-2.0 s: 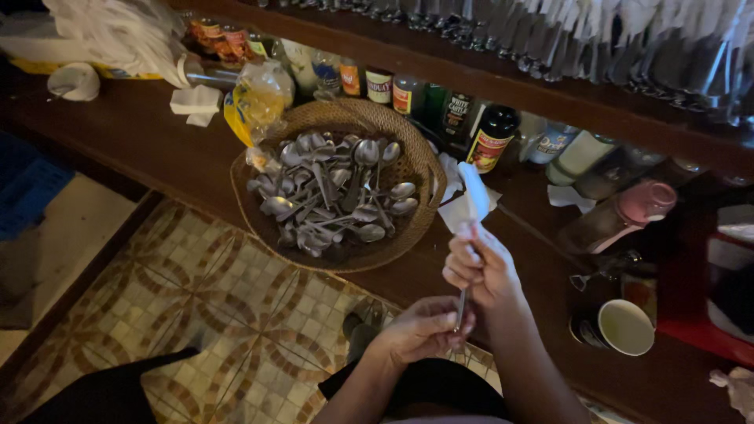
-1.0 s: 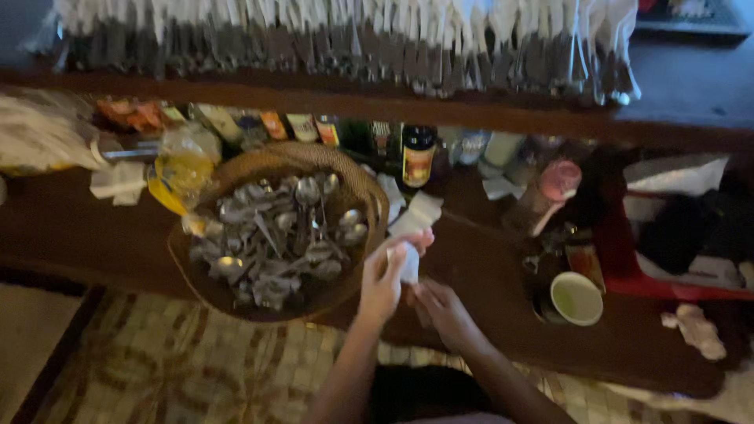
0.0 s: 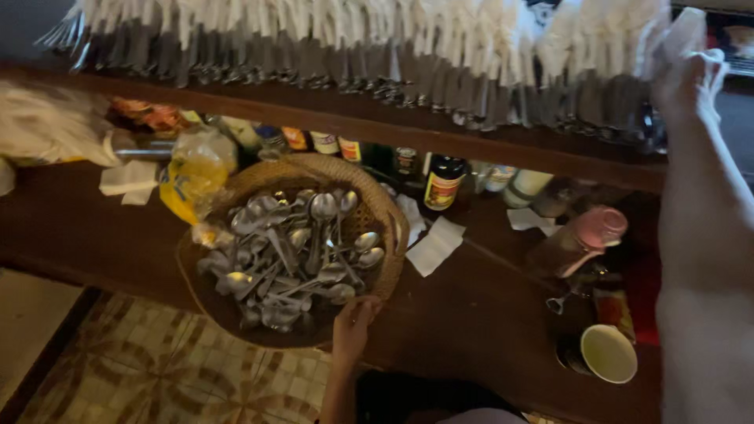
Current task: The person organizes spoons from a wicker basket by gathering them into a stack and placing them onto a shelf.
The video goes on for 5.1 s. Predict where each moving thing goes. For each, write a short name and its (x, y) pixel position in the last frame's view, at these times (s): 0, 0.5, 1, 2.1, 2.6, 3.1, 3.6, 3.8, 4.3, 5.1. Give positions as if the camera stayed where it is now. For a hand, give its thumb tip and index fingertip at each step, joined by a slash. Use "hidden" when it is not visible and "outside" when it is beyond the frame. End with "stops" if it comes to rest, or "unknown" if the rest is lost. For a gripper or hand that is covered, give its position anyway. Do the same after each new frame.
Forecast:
round wicker basket: (293, 250) (298, 231) (295, 220) (286, 225) (286, 225) (286, 225) (286, 225) (286, 225) (286, 225) (290, 220)
left hand: (367, 305)/(374, 301) (363, 298)/(367, 296) (288, 306)/(292, 301) (249, 253)/(233, 242) (262, 243)/(258, 237) (292, 248)/(280, 224) (298, 262)/(292, 238) (291, 251)/(287, 241) (240, 221)/(246, 221) (302, 201)/(294, 188)
right hand: (684, 59)/(675, 77) (537, 156)/(519, 166) (316, 267)/(311, 266) (259, 289)/(270, 260) (270, 259)/(278, 248) (289, 223)/(294, 221) (317, 236)/(310, 242) (323, 238)/(315, 242) (330, 253)/(328, 252) (345, 278)/(344, 272)

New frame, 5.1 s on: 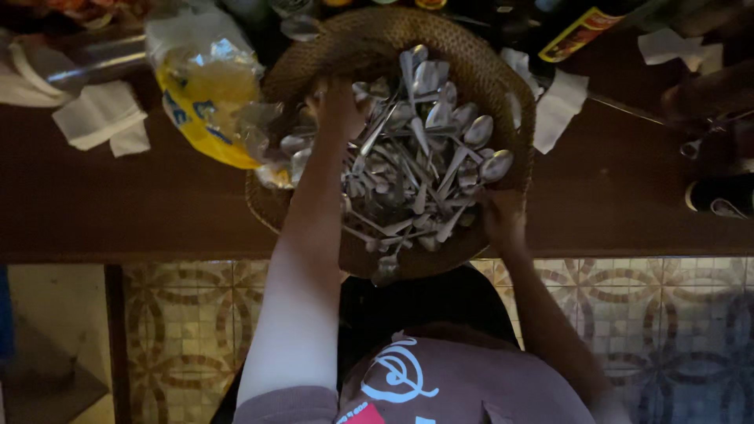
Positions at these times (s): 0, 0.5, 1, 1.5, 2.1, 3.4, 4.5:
round wicker basket: (391, 143) (392, 143) (392, 143) (392, 139) (389, 139) (365, 160) (365, 160)
single metal spoon: (316, 31) (316, 31) (316, 31) (303, 20) (309, 23) hidden hidden
left hand: (369, 103)/(346, 84) (395, 122)/(381, 101) (321, 149)/(339, 128) (346, 32)/(342, 17) (312, 68)/(316, 47) (340, 169)/(342, 163) (295, 178)/(292, 168)
right hand: (483, 199)/(479, 192) (459, 185)/(479, 168) (446, 193)/(459, 163) (485, 196)/(487, 178) (484, 153)/(491, 137) (431, 150)/(441, 147) (410, 179)/(408, 166)

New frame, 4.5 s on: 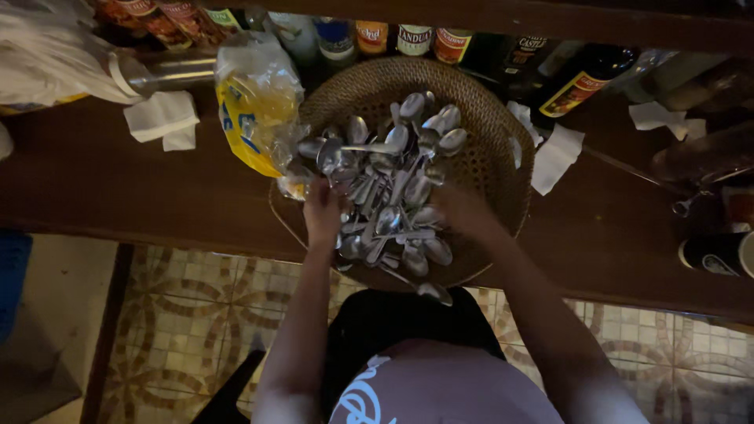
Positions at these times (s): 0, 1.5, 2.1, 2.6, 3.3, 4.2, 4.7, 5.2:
yellow and clear plastic bag: (262, 106) (262, 106) (234, 110) (215, 111) stops
stack of metal spoons: hidden (407, 211) (415, 216) (378, 220) (325, 200) (338, 182) (348, 180) (373, 183)
left hand: (334, 189)/(333, 181) (404, 188)/(416, 190) (261, 176)/(254, 171) (373, 209)/(379, 202) (323, 190)/(332, 195) (335, 172)/(338, 167) (344, 162)/(349, 176) (359, 171)/(374, 174)
right hand: (433, 207)/(432, 197) (402, 166)/(408, 149) (419, 177)/(411, 172) (362, 193)/(360, 190) (394, 156)/(391, 152) (377, 226)/(376, 213) (398, 161)/(395, 143) (384, 155)/(387, 151)

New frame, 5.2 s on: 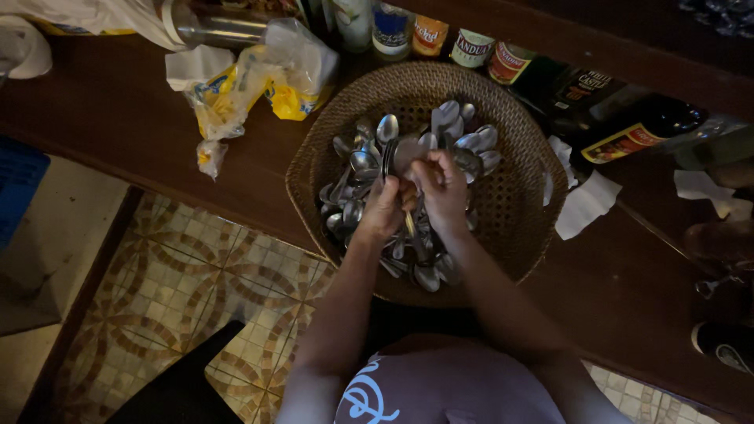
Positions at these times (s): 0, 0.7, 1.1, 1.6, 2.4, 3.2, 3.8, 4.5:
stack of metal spoons: (399, 188) (377, 187) (355, 197) (372, 196) (387, 190) (385, 200) (400, 209) (387, 214)
left hand: (389, 174)/(402, 180) (375, 177)/(385, 181) (347, 177)/(366, 184) (373, 187)/(376, 206) (376, 184)/(394, 184) (391, 187)/(396, 180) (403, 196)/(415, 214) (396, 193)/(402, 202)
right hand: (416, 163)/(421, 160) (396, 222)/(397, 205) (445, 166)/(458, 173) (460, 164)/(462, 155) (448, 175)/(450, 170) (454, 158)/(460, 155) (406, 162)/(391, 148) (445, 156)/(431, 155)

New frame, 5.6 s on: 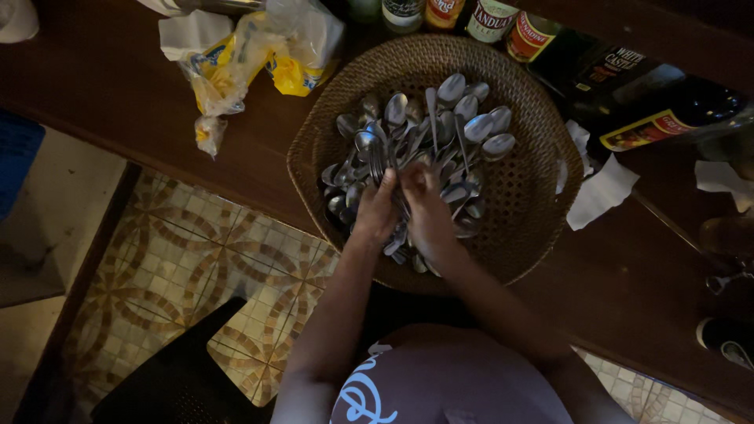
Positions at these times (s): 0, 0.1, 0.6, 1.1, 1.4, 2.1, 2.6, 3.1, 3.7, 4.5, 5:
stack of metal spoons: (386, 179) (385, 179) (371, 184) (367, 182) (378, 182) (389, 180) (393, 182) (391, 181) (395, 184) (375, 181) (400, 194)
left hand: (386, 170)/(397, 170) (386, 171)/(397, 170) (372, 167)/(379, 175) (360, 159)/(374, 175) (379, 163)/(392, 168) (401, 171)/(417, 162) (396, 173)/(417, 176) (394, 170)/(411, 165) (391, 177)/(404, 159) (375, 166)/(387, 179) (403, 180)/(423, 186)
right hand: (414, 198)/(400, 173) (413, 204)/(395, 177) (398, 228)/(412, 194) (424, 178)/(427, 177) (427, 173)/(435, 168) (422, 202)/(421, 181) (409, 205)/(412, 186) (402, 228)/(401, 204) (393, 226)/(397, 209) (487, 179)/(493, 172) (452, 154)/(453, 155)

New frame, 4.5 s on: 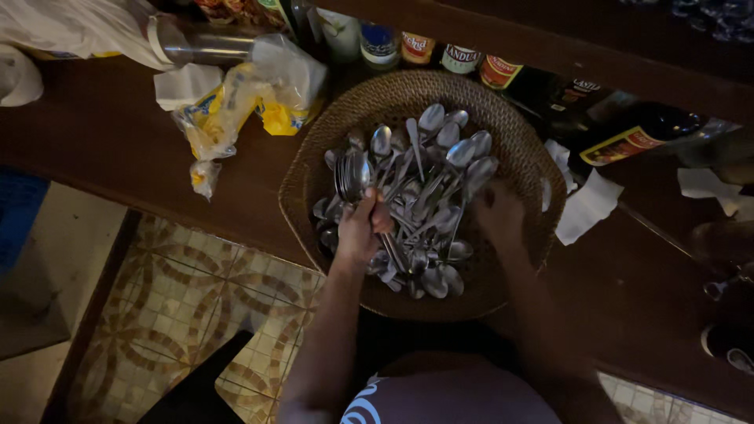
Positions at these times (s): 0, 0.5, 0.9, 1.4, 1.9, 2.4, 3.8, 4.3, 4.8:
stack of metal spoons: (368, 204) (393, 215) (399, 224) (378, 213) (381, 214) (383, 216) (367, 219) (366, 207) (373, 214)
left hand: (367, 189)/(379, 201) (395, 201)/(415, 205) (392, 212)/(407, 222) (373, 199)/(385, 208) (387, 201)/(395, 193) (387, 206)/(396, 202) (363, 204)/(364, 186) (365, 191)/(374, 199) (372, 199)/(385, 200)
right hand: (479, 193)/(484, 186) (437, 174)/(438, 175) (407, 172)/(410, 166) (433, 187)/(433, 180) (405, 217)/(396, 192) (407, 224)/(392, 200) (389, 260)/(395, 243) (431, 207)/(430, 204) (488, 156)/(493, 147)

